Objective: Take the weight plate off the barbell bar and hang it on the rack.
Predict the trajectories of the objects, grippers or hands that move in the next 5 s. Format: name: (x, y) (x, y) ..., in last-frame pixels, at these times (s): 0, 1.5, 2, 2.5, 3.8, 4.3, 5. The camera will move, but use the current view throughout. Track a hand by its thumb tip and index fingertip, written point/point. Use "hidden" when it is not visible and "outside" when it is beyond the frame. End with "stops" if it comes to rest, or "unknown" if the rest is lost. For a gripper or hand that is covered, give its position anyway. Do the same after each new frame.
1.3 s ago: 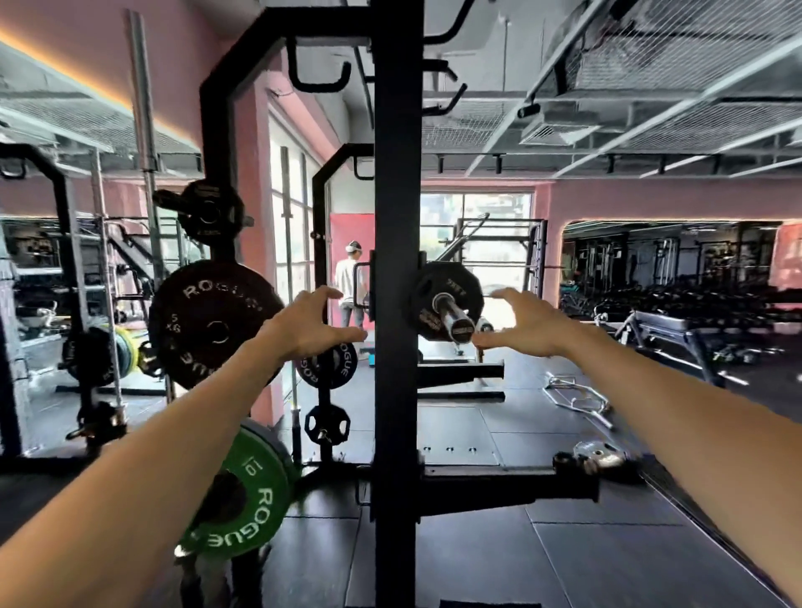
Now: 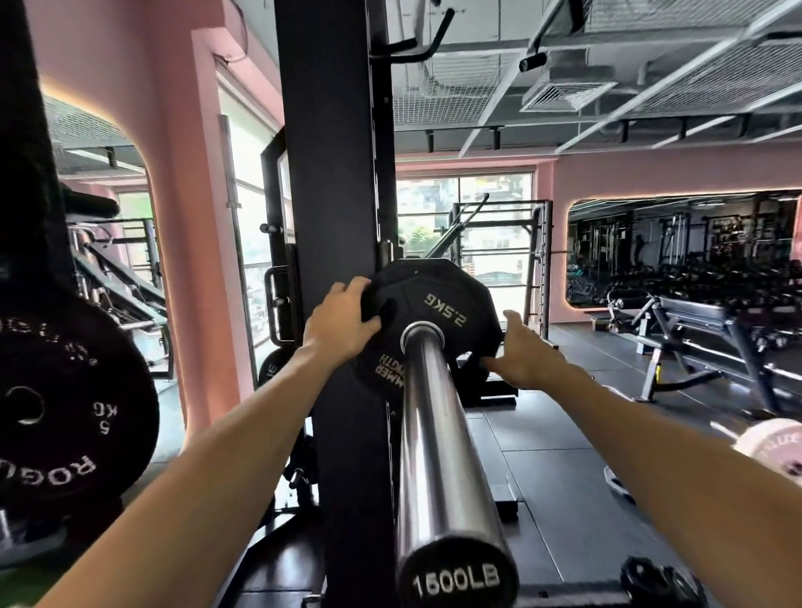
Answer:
black 2.5 kg Hammer Strength plate: (430, 326) (450, 544) hidden hidden outside outside outside
left hand: (382, 321)/(371, 288) (270, 527)/(281, 423) unknown
right hand: (481, 364)/(502, 317) (604, 551)/(633, 508) unknown

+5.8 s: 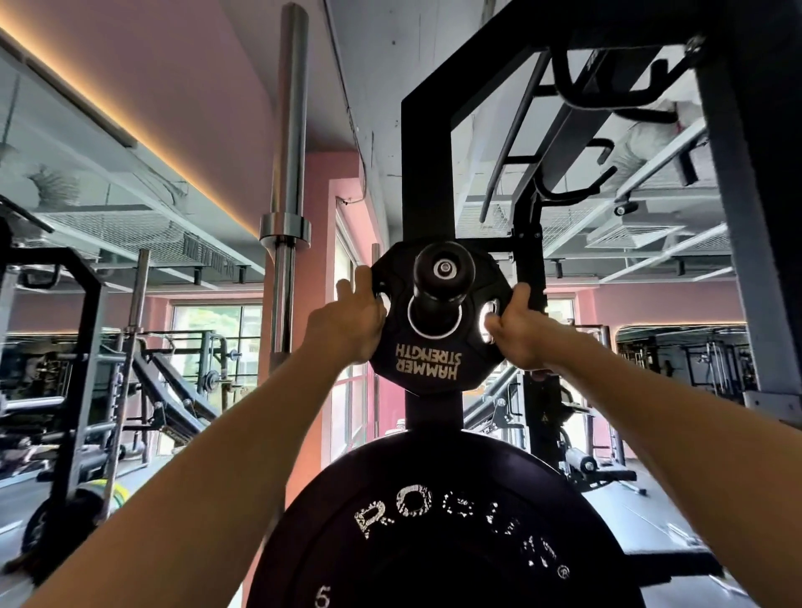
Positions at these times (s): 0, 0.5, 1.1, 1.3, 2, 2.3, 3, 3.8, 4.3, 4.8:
left hand: (382, 300)/(369, 277) (422, 392)/(394, 334) outside unknown
right hand: (490, 316)/(514, 308) (517, 390)/(532, 331) outside unknown

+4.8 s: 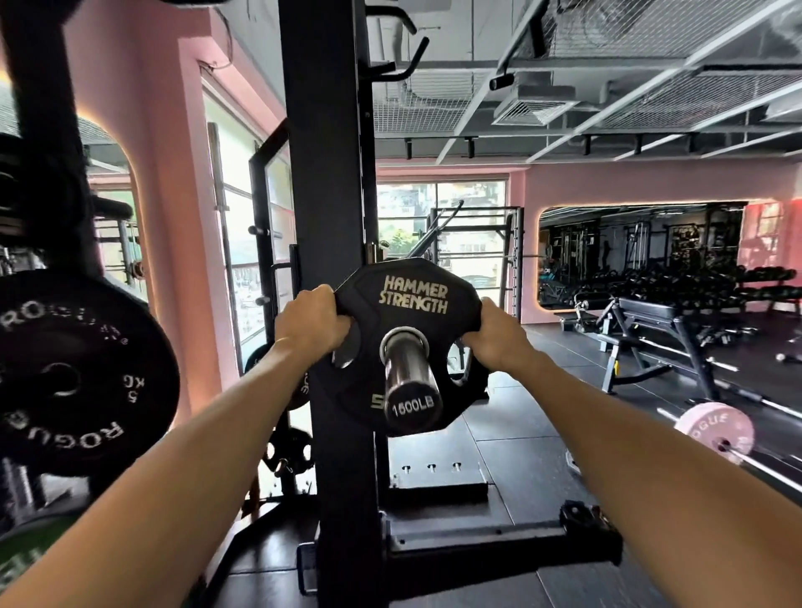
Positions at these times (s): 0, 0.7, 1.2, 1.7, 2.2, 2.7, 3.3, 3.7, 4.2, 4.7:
black 5 kg Hammer Strength plate: (405, 345) (308, 520) outside outside outside outside outside (7, 404) (56, 385) (69, 378)
left hand: (336, 318)/(326, 312) (127, 447)/(112, 401) outside outside outside outside outside outside (7, 363)/outside (15, 358)/(14, 338)
right hand: (466, 338)/(473, 316) (460, 476)/(473, 439) outside/(5, 453) outside outside outside (29, 402)/(38, 388) (50, 389)/(59, 373) (88, 369)/(115, 348) (105, 366)/(130, 342)

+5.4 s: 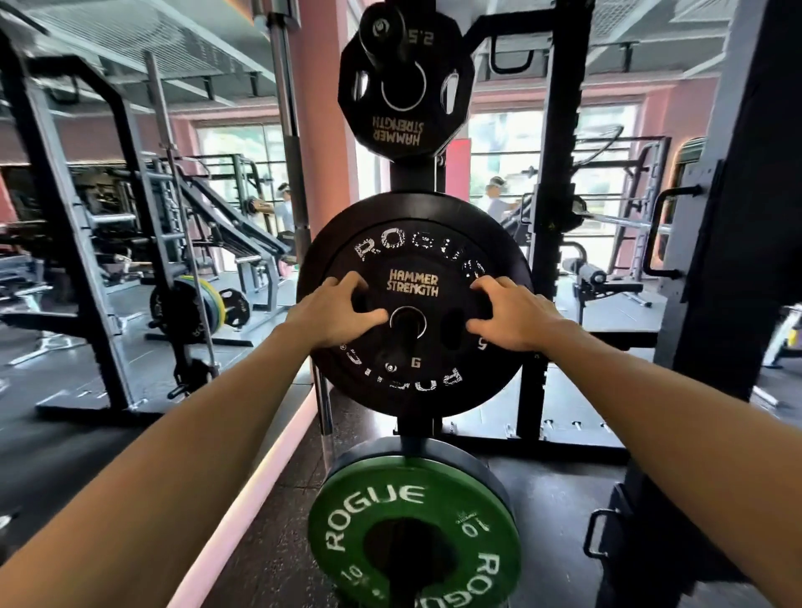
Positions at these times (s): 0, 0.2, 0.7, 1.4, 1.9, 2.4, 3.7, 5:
left hand: (391, 316)/(368, 291) (407, 325)/(377, 294) (620, 480)/(481, 362) unknown
right hand: (465, 322)/(472, 283) (482, 327)/(488, 279) (737, 471)/(701, 322) unknown

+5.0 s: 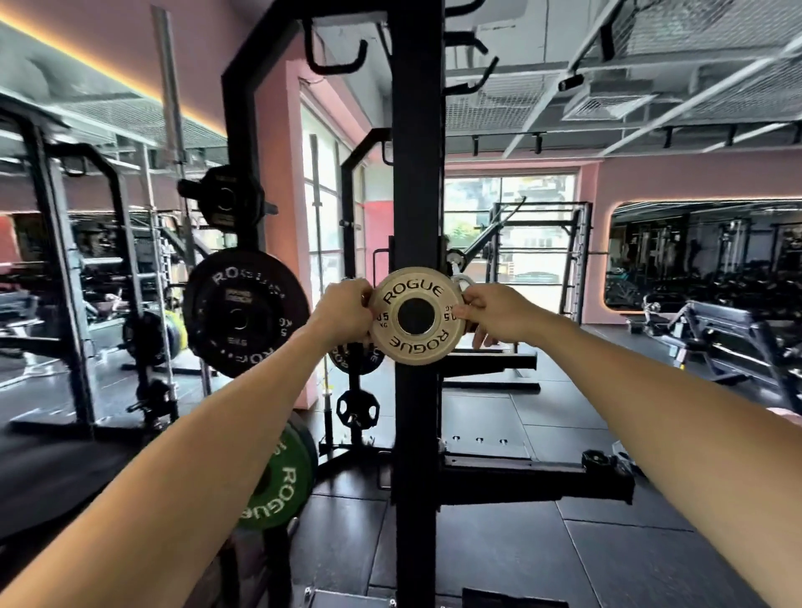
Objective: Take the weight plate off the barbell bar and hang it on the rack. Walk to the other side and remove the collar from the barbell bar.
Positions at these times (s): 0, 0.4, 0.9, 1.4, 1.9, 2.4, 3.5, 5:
small white Rogue plate: (416, 315) (244, 303) (62, 297) (135, 278) (177, 232) (187, 190) (230, 201) hidden
left hand: (356, 312)/(363, 309) (182, 296)/(189, 293) outside/(10, 297) (101, 274)/(108, 272) (155, 224)/(158, 227) (172, 179)/(176, 181) (222, 190)/(216, 191) outside
right hand: (450, 308)/(457, 315) (278, 298)/(287, 303) (111, 290)/(116, 295) (165, 272)/(172, 276) (203, 230)/(211, 235) (208, 188)/(215, 194) (246, 200)/(250, 209) outside

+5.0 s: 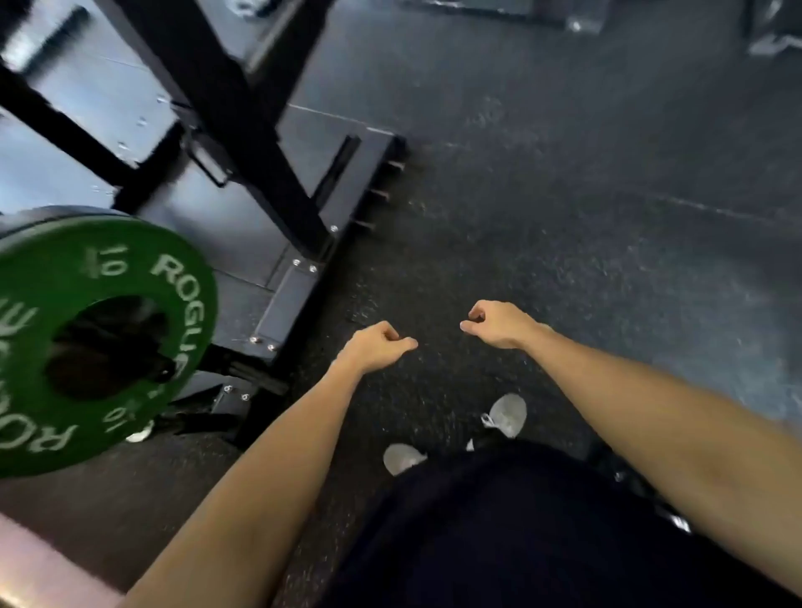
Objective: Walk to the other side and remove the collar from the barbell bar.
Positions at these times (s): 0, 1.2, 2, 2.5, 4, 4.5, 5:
left hand: (429, 346)/(408, 347) (574, 144)/(558, 155) outside/(589, 8) outside outside outside outside
right hand: (468, 329)/(480, 326) (642, 176)/(643, 188) outside/(671, 3) outside outside outside outside

